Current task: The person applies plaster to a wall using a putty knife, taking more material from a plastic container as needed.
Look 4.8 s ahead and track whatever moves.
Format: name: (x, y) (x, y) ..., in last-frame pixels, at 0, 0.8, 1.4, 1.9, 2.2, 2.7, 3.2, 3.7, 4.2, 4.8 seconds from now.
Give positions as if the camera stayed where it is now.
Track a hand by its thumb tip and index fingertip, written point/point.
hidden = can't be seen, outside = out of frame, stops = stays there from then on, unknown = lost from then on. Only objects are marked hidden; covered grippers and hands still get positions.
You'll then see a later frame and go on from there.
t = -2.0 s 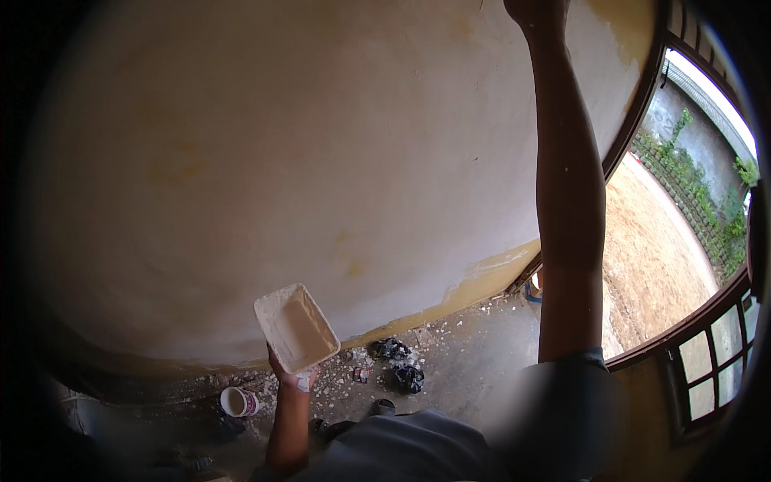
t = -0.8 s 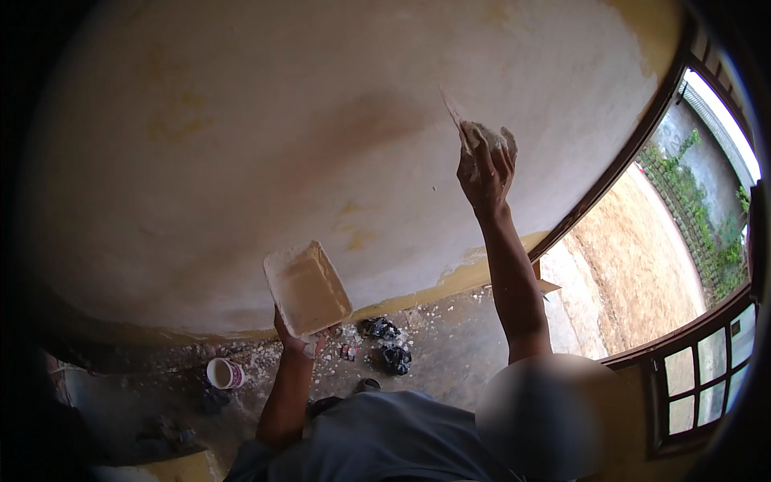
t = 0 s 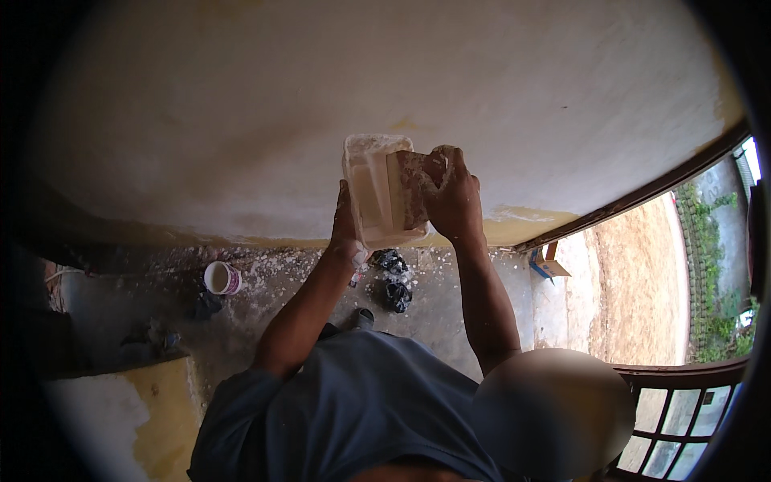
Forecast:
rectangular plastic plaster container: (377, 189) (382, 203) (349, 169) (310, 219) (301, 222) (294, 223) (286, 231) (292, 235) stops
wide putty knife: (416, 187) (390, 197) (511, 129) outside outside hidden outside outside (450, 13) hidden
left hand: (346, 180)/(378, 170) (355, 187)/(383, 184) (312, 165)/(338, 155) (275, 222)/(300, 208) (268, 226)/(292, 214) (261, 231)/(284, 217) (255, 240)/(279, 224) (260, 243)/(283, 227) stops
right hand: (421, 178)/(438, 158) (398, 183)/(405, 169) (552, 144)/(542, 130) outside unknown

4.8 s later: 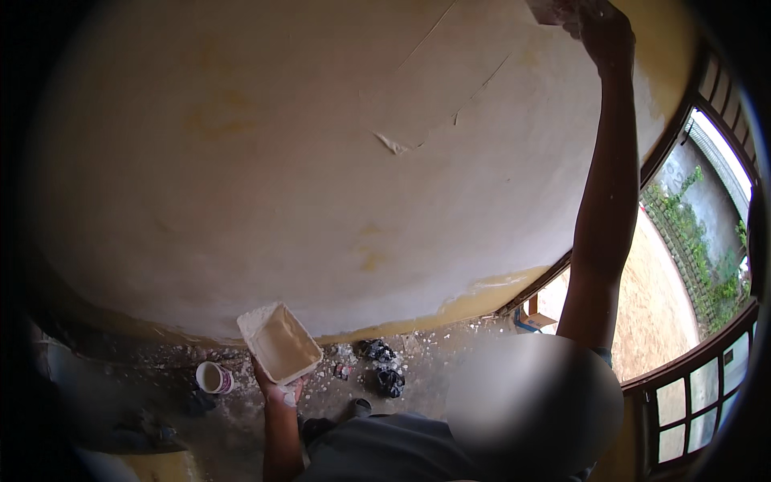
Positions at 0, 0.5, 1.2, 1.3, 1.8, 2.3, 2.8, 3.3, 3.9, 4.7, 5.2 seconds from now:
rectangular plastic plaster container: (279, 343) (285, 342) (288, 343) (288, 343) (290, 340) (293, 334) (284, 335) (289, 327) (297, 320) stops
wide putty knife: (554, 11) (394, 164) (505, 63) (510, 57) (551, 101) (376, 192) (553, 128) (369, 124) (573, 82) (398, 56) (585, 34)
left hand: (254, 349)/(272, 336) (256, 351)/(275, 334) (260, 351)/(280, 335) (260, 351)/(280, 335) (263, 347)/(287, 331) (266, 338)/(288, 323) (257, 342)/(275, 326) (263, 334)/(284, 319) (264, 325)/(287, 311) stops
right hand: (574, 11)/(583, 11) (413, 183)/(421, 177) (535, 67)/(538, 58) (539, 59)/(542, 49) (574, 108)/(570, 120) (403, 202)/(412, 198) (562, 137)/(557, 146) (406, 149)/(415, 141) (583, 95)/(569, 102) (440, 72)/(450, 60) (595, 32)/(591, 43)

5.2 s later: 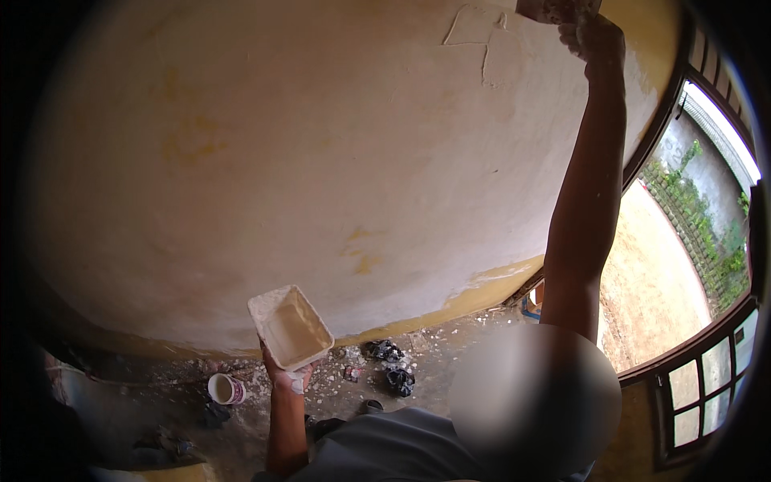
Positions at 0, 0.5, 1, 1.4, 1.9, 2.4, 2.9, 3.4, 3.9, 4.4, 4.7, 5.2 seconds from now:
rectangular plastic plaster container: (290, 328) (292, 328) (297, 325) (292, 328) (289, 327) (284, 331) (285, 334) (286, 328) (258, 330) (230, 334) stops
wide putty knife: (554, 8) (382, 80) (534, 58) (509, 90) (529, 35) (492, 82) (472, 114) (509, 120) (528, 144) (398, 145) (382, 126) (499, 121)
left hand: (262, 337)/(283, 319) (264, 336)/(286, 319) (266, 332)/(289, 316) (264, 335)/(286, 320) (258, 337)/(278, 321) (257, 341)/(276, 326) (257, 346)/(276, 329) (257, 339)/(278, 322) (230, 336)/(253, 324) (203, 338)/(226, 326) (202, 338)/(223, 326) (209, 340)/(230, 325)
right hand: (564, 4)/(562, 17) (418, 95)/(431, 84) (550, 67)/(541, 84) (532, 97)/(532, 108) (554, 42)/(556, 36) (515, 76)/(521, 61) (502, 109)/(505, 102) (552, 130)/(527, 123) (529, 152)/(538, 145) (369, 160)/(393, 157) (421, 136)/(412, 133) (489, 132)/(497, 127)

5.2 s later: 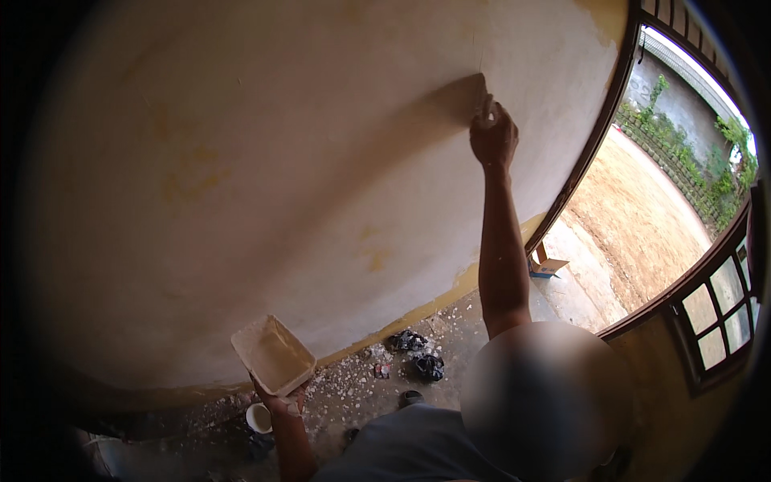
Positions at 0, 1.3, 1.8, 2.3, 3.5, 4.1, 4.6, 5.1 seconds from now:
rectangular plastic plaster container: (273, 354) (293, 354) (289, 354) (282, 360) (283, 359) (278, 363) (275, 365) (270, 370)
wide putty knife: (485, 100) (496, 156) (425, 111) (476, 23) (519, 104) (425, 16) (334, 135) (461, 121)
left hand: (250, 369)/(266, 349) (268, 367)/(284, 348) (264, 370)/(281, 351) (258, 375)/(274, 354) (259, 374)/(275, 353) (256, 380)/(272, 358) (254, 380)/(270, 360) (250, 387)/(265, 365)
right hand: (478, 112)/(484, 105) (509, 153)/(510, 147) (451, 124)/(452, 112) (491, 27)/(486, 11) (524, 103)/(530, 96) (415, 38)/(427, 18) (343, 163)/(331, 146) (463, 129)/(468, 121)

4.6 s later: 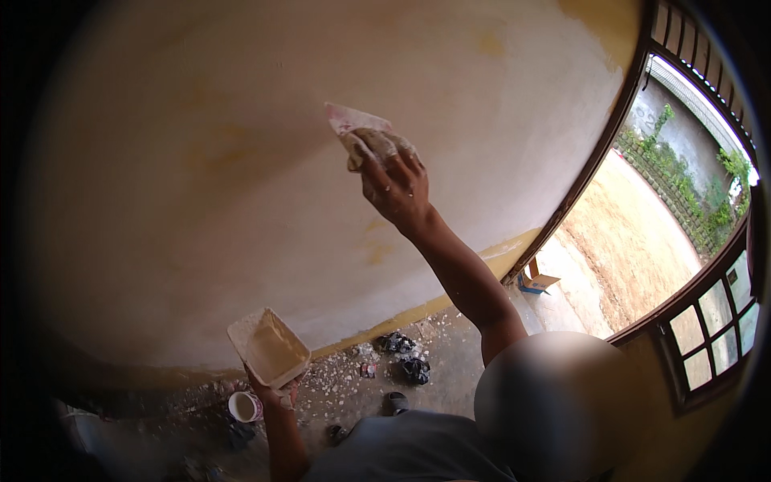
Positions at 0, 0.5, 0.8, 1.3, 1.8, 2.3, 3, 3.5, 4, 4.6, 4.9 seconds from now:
rectangular plastic plaster container: (269, 347) (262, 352) (262, 353) (260, 353) (258, 354) (253, 362) (290, 354) (302, 353) (299, 355) (301, 356) (305, 352)
wide putty knife: (358, 128) (470, 129) (443, 101) (423, 32) (381, 131) (511, 126) (419, 116) (537, 134) (538, 160) (489, 123) (532, 142)
left hand: (247, 360)/(264, 342) (240, 367)/(258, 348) (241, 366)/(257, 349) (236, 367)/(252, 349) (237, 371)/(254, 352) (235, 379)/(249, 360) (270, 371)/(283, 351) (285, 370)/(296, 350) stops
right hand: (363, 154)/(355, 136) (471, 137)/(476, 130) (436, 107)/(445, 93) (432, 59)/(425, 39) (386, 157)/(371, 134) (521, 143)/(515, 129) (435, 145)/(419, 131) (538, 149)/(537, 136) (540, 163)/(544, 155) (497, 147)/(493, 132) (535, 154)/(533, 145)

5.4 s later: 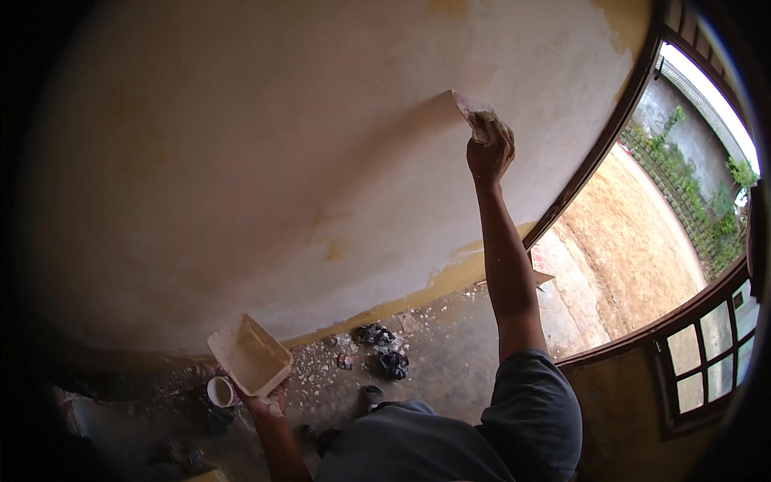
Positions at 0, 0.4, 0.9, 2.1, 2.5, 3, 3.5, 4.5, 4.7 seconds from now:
rectangular plastic plaster container: (249, 354) (231, 357) (230, 348) (243, 342) (245, 347) (244, 351) (224, 352) (240, 339) (247, 328)
wide putty knife: (471, 113) (475, 133) (500, 139) (457, 95) (453, 170) (289, 55) (174, 18) (276, 311) (277, 294)
left hand: (230, 375)/(245, 353) (210, 376)/(223, 357) (206, 368)/(221, 349) (223, 359)/(239, 338) (222, 363)/(237, 343) (221, 365)/(236, 345) (199, 360)/(215, 345) (221, 341)/(236, 326) (223, 337)/(236, 318)
right hand: (474, 123)/(476, 115) (472, 155)/(477, 134) (492, 144)/(496, 145) (454, 109)/(459, 97) (454, 182)/(457, 170) (319, 67)/(303, 49) outside (291, 307)/(300, 284) (285, 299)/(292, 274)

